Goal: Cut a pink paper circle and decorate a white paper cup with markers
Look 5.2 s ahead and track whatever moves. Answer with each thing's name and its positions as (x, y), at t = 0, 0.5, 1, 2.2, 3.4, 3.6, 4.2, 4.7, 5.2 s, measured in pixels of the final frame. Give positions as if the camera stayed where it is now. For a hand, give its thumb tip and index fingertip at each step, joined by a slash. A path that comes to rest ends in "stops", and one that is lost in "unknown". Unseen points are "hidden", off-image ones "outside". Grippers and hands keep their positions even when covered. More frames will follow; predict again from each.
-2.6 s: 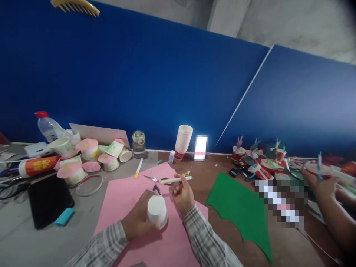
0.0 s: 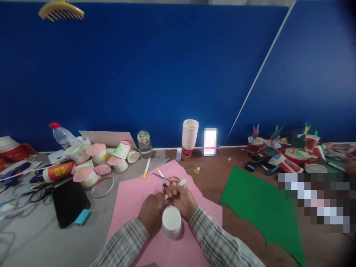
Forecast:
white paper cup: (171, 222) (171, 222) (171, 222) (169, 208) (181, 187) (169, 196) (166, 208) stops
white marker with green end: (176, 188) (182, 186) hidden (188, 175) (172, 174) (183, 190) (173, 195) (177, 193) (184, 194)
left hand: (167, 204)/(168, 203) (170, 206)/(169, 210) (155, 201)/(155, 204) (165, 209)/(171, 205) (163, 203)/(164, 210) (162, 205)/(166, 195) (162, 210)/(170, 193) (164, 205)/(168, 195) (163, 204)/(167, 196)

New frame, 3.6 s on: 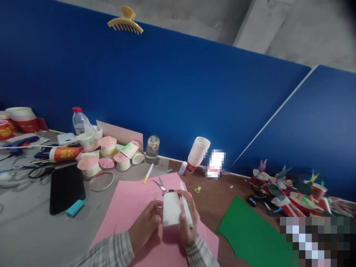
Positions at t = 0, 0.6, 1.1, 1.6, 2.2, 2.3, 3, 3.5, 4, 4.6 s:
white paper cup: (171, 209) (168, 221) (166, 221) (166, 220) (166, 222) stops
white marker with green end: (186, 206) (175, 209) (181, 208) (186, 211) (187, 220) stops
right hand: (173, 217)/(180, 197) (184, 211)/(174, 195) (178, 213)/(176, 194) (187, 209)/(177, 201) (182, 211)/(174, 212) stops

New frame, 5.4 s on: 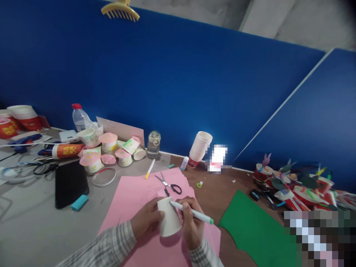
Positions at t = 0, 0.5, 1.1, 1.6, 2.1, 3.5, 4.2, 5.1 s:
white marker with green end: (191, 212) (189, 213) (188, 215) (189, 213) (191, 209) (184, 222) (191, 212) (189, 213)
left hand: (168, 213)/(170, 200) (168, 221)/(167, 195) (171, 224)/(170, 202) (170, 223)/(170, 202) unknown
right hand: (185, 202)/(179, 208) (184, 205)/(177, 206) (181, 206)/(175, 208) (182, 204)/(176, 208) (187, 200)/(179, 205) (176, 213)/(171, 216) (185, 202)/(178, 207) (183, 204)/(177, 207)

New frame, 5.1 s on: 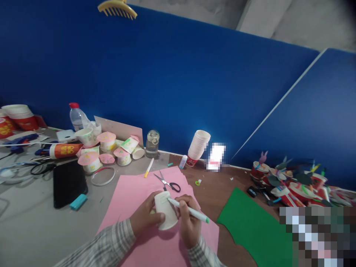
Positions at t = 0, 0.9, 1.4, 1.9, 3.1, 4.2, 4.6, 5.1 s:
white paper cup: (165, 210) (166, 210) (164, 201) stops
white marker with green end: (188, 210) (195, 204) (183, 209) (178, 217) (186, 211) (191, 206) (192, 203) (187, 212)
left hand: (166, 218)/(166, 195) (164, 217)/(165, 194) (161, 199)/(166, 189) (166, 213)/(168, 193) (168, 218)/(169, 195) (167, 218)/(169, 194) (165, 217)/(169, 193) (165, 215)/(168, 193)
right hand: (182, 201)/(175, 205) (192, 198)/(185, 189) (177, 202)/(179, 189) (172, 209)/(172, 197) (178, 205)/(175, 200) (185, 198)/(179, 197) (186, 196)/(180, 195) (180, 206)/(175, 203)

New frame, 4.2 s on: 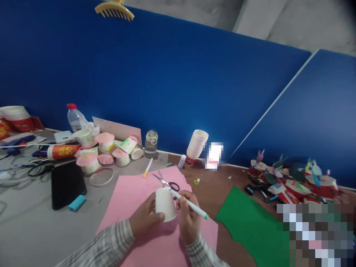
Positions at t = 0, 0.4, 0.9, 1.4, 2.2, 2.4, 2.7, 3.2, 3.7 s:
white marker with green end: (190, 204) (190, 201) (186, 210) (187, 210) (186, 209) (192, 203) (190, 205) (192, 198) (186, 209)
right hand: (184, 197)/(178, 195) (185, 195)/(179, 194) (179, 204)/(174, 202) (179, 203)/(174, 202) (179, 203)/(174, 201) (185, 197)/(179, 197) (185, 199)/(179, 197) (190, 193)/(185, 184) (180, 202)/(174, 197)

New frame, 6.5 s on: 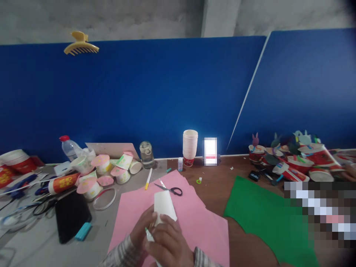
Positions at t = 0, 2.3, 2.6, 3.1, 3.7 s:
white marker with green end: (152, 243) (185, 218) (185, 218) (186, 218) (188, 209)
left hand: (156, 213)/(161, 210) (168, 219)/(168, 206) (168, 218)/(167, 207) (168, 218)/(167, 206) (164, 217)/(168, 206)
right hand: (149, 265)/(142, 248) (175, 211)/(171, 205) (176, 212)/(171, 206) (176, 209)/(171, 204) (180, 203)/(174, 199)

